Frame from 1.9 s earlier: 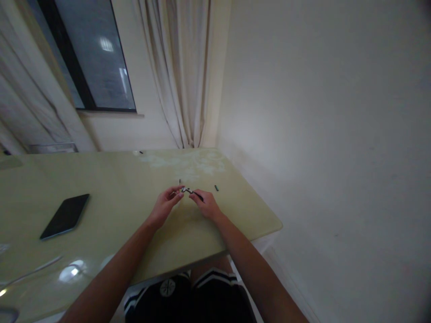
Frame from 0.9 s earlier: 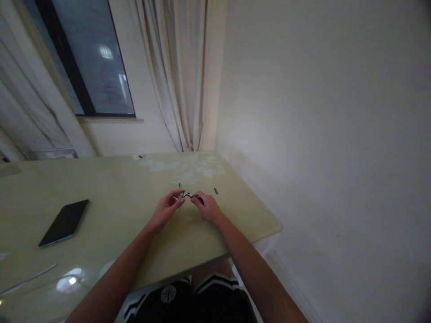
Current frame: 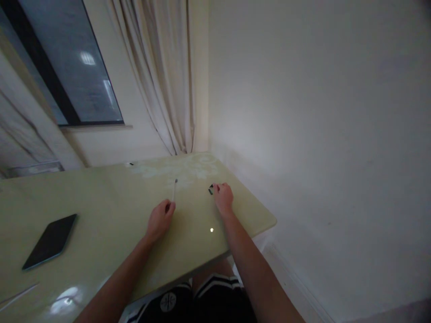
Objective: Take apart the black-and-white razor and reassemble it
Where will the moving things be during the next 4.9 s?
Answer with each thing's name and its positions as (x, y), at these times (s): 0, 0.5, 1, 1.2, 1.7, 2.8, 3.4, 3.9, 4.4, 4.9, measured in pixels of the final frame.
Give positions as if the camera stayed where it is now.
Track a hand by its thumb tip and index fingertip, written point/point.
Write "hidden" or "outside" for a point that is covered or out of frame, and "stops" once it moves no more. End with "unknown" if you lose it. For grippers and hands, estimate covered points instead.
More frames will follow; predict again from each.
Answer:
thin white brush with dark bristles: (174, 193) (222, 176) (204, 184) (193, 189) (192, 191) (188, 195) stops
razor blade cartridge: (210, 191) (210, 191) (195, 197) (189, 204) (192, 203) (175, 195) stops
left hand: (176, 202)/(172, 212) (210, 192)/(206, 189) (197, 200)/(193, 195) (191, 207)/(186, 201) (192, 208)/(189, 200) (178, 198)/(175, 191) stops
right hand: (212, 184)/(212, 191) (221, 181)/(215, 185) (201, 188)/(199, 192) (191, 197)/(191, 201) (190, 200)/(191, 203) (191, 196)/(187, 198) (190, 197)/(188, 194) (189, 198)/(187, 196) stops

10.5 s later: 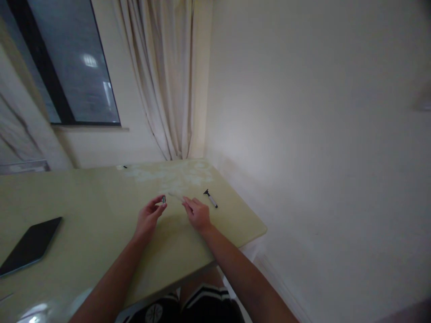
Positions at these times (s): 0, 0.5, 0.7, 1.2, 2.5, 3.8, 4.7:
black-and-white razor handle: (211, 199) (211, 199) (211, 199) (211, 199) (211, 199) (211, 199) (171, 205)
thin white brush with dark bristles: (182, 200) (178, 207) (179, 203) (178, 205) (218, 195) hidden (170, 206)
razor blade cartridge: (164, 200) (165, 202) (165, 201) (165, 202) (196, 200) (212, 191) hidden
left hand: (167, 204)/(165, 197) (167, 204)/(166, 198) (168, 205)/(166, 198) (168, 205)/(166, 199) (195, 203)/(194, 200) (155, 207)/(151, 212) (170, 213)/(167, 219)
right hand: (182, 206)/(181, 200) (182, 206)/(181, 200) (183, 205)/(182, 200) (183, 204)/(181, 202) (210, 200)/(211, 201) (217, 197)/(214, 193) (176, 199)/(175, 205)

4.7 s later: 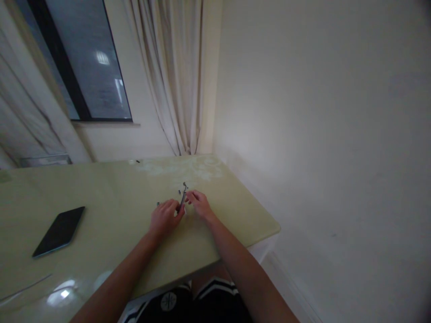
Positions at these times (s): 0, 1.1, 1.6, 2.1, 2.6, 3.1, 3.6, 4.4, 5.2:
black-and-white razor handle: (182, 198) (204, 189) (209, 189) (213, 189) (198, 199) (198, 198) (192, 204) stops
razor blade cartridge: hidden (183, 196) (218, 193) stops
razor blade cartridge: (158, 204) (158, 204) (158, 204) (158, 204) (183, 199) (185, 199) (183, 203) (181, 198) (179, 201)
left hand: (182, 206)/(178, 212) (183, 201)/(182, 191) (219, 196)/(215, 189) (163, 207)/(159, 196) (182, 203)/(182, 195) (187, 205)/(186, 193) (184, 203)/(187, 204) (180, 202)/(184, 194) (181, 206)/(183, 198)
right hand: (187, 193)/(187, 198) (204, 179)/(201, 190) unknown

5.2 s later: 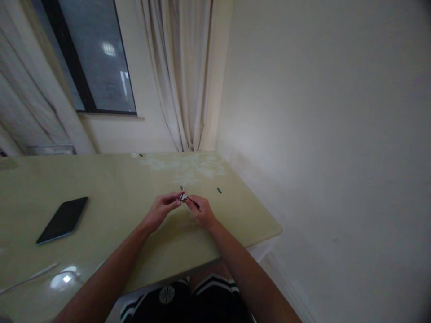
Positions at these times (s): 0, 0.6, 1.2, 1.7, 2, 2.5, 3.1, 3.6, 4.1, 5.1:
black-and-white razor handle: (192, 201) (193, 200) (192, 198) (228, 188) (228, 186) (229, 190) stops
thin white brush with dark bristles: (182, 191) (182, 191) (182, 191) (184, 197) (188, 193) (237, 180) (211, 190) (197, 189) (202, 188) (200, 185)
razor blade cartridge: (219, 189) (219, 189) (219, 189) (219, 189) (219, 189) (218, 189) (190, 201) (189, 197) (196, 199) (188, 192)
left hand: (183, 202)/(184, 194) (184, 201)/(185, 193) (182, 195)/(182, 192) (190, 198)/(182, 208) (191, 195)/(187, 204) (219, 191)/(215, 187) (192, 203)/(186, 199) (190, 200)/(186, 197) (196, 202)/(193, 203) (189, 198)/(186, 191)
right hand: (186, 200)/(182, 204) (187, 199)/(183, 202) (185, 200)/(183, 199) (228, 186)/(227, 188) (224, 183)/(224, 186) (236, 180)/(228, 188) (205, 192)/(206, 198) (192, 197)/(193, 202) (197, 196)/(200, 200) (201, 187)/(193, 195)

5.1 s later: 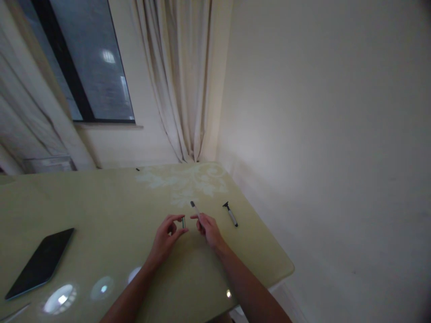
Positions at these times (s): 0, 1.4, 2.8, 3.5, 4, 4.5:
thin white brush with dark bristles: (198, 214) (193, 221) (191, 227) (192, 222) (192, 225) (207, 210)
razor blade cartridge: (184, 223) (177, 220) (175, 220) (178, 222) (176, 220) (182, 224)
right hand: (200, 213)/(191, 221) (194, 224)/(190, 221) (192, 227)/(189, 229) (194, 225)/(192, 228) (193, 228)/(189, 229) (209, 213)/(205, 211)

